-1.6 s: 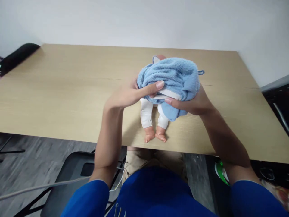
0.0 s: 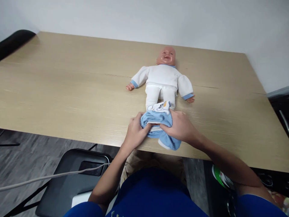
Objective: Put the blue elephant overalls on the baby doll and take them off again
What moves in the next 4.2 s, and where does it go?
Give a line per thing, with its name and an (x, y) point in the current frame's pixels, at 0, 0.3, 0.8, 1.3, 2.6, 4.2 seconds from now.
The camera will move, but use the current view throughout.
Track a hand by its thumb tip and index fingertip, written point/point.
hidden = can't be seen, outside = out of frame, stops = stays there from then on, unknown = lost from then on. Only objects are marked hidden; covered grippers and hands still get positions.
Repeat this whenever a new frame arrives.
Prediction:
blue elephant overalls: (158, 122) (156, 123) (157, 124) (158, 114) (168, 122) (171, 120)
left hand: (151, 122)/(149, 118) (147, 124)/(148, 121) (147, 127)/(146, 117) (149, 114)/(150, 109) (174, 121)/(172, 103) (178, 106)/(179, 95)
right hand: (159, 123)/(161, 119) (158, 124)/(158, 117) (156, 128)/(155, 119) (157, 121)/(153, 108) (177, 120)/(168, 109) (181, 120)/(177, 118)

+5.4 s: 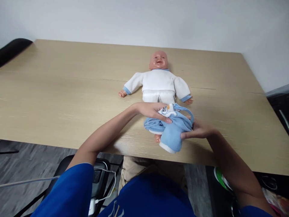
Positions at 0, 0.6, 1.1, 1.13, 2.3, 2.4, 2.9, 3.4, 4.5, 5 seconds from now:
blue elephant overalls: (170, 126) (171, 124) (171, 119) (171, 119) (169, 131) (169, 131) (170, 132) (171, 132) (165, 119) (162, 116)
left hand: (171, 129)/(168, 124) (167, 127)/(168, 125) (166, 129)/(167, 122) (167, 129)/(168, 123) (163, 128)/(170, 114) (163, 130)/(171, 114) (164, 130)/(171, 116) (171, 131)/(173, 115) (156, 129)/(156, 114) (151, 109)/(149, 109)
right hand: (180, 136)/(178, 128) (184, 132)/(172, 122) (182, 135)/(171, 123) (183, 138)/(170, 121) (174, 136)/(175, 138) (175, 137)/(176, 134) (178, 138)/(182, 130) (178, 134)/(177, 130) (178, 121)/(179, 116) (174, 107)/(176, 106)

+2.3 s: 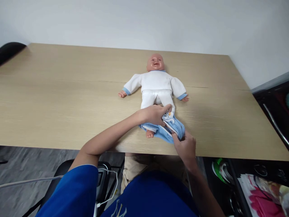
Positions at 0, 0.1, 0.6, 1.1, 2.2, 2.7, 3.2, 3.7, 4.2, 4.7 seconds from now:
blue elephant overalls: (168, 128) (168, 128) (169, 129) (170, 128) (164, 116) (161, 113) (160, 113) (160, 110) (158, 107) (158, 103)
left hand: (163, 125)/(168, 112) (163, 126)/(169, 112) (164, 127)/(169, 114) (171, 127)/(171, 112) (156, 125)/(155, 112) (151, 107)/(148, 108) (148, 102)/(145, 103) (150, 99)/(145, 99) (148, 92)/(144, 96) (153, 88)/(146, 91)
right hand: (173, 132)/(174, 134) (174, 133)/(175, 131) (177, 133)/(180, 126) (177, 130)/(175, 126) (176, 117)/(177, 112) (172, 104)/(173, 104) (172, 106)/(172, 103) (170, 102)/(172, 103) (170, 96)/(172, 100) (166, 88)/(170, 91)

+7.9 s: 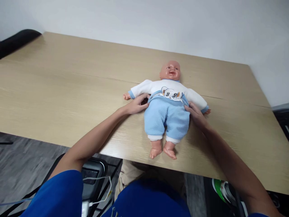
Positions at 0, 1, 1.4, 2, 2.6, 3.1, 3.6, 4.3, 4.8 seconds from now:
left hand: (153, 104)/(150, 103) (153, 96)/(148, 99) (151, 93)/(150, 95) (150, 99)/(148, 99) (153, 96)/(151, 99) (153, 96)/(150, 97) unknown
right hand: (183, 105)/(182, 106) (182, 103)/(183, 107) (184, 101)/(180, 100) (181, 109)/(185, 106) (183, 105)/(182, 106) (183, 102)/(185, 106) (187, 103)/(187, 103) (183, 86)/(186, 87) (140, 90)/(136, 88)

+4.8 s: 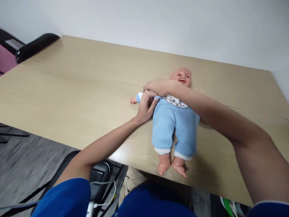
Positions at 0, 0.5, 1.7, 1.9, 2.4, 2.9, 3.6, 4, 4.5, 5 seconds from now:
blue elephant overalls: (175, 121) (174, 120) (173, 117) stops
left hand: (160, 97)/(157, 99) (155, 102)/(153, 100) (154, 88)/(150, 93) (155, 86)/(151, 91) (165, 87)/(159, 87) (168, 87)/(166, 87) (156, 106)/(156, 96) (154, 101)/(154, 95) (152, 99)/(153, 99) (152, 108)/(156, 105)
right hand: (151, 95)/(147, 92) (162, 88)/(156, 84) (162, 92)/(167, 91) (163, 91)/(169, 91) (170, 88)/(174, 90) (172, 83)/(173, 89) (174, 92)/(182, 97) stops

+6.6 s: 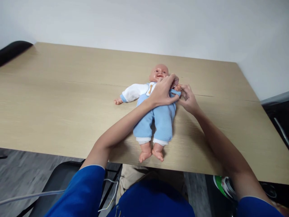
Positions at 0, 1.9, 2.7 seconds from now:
left hand: (175, 94)/(178, 87) (168, 89)/(171, 85) (171, 89)/(174, 83)
right hand: (172, 98)/(174, 88) (175, 102)/(175, 96) (182, 107)/(187, 99)

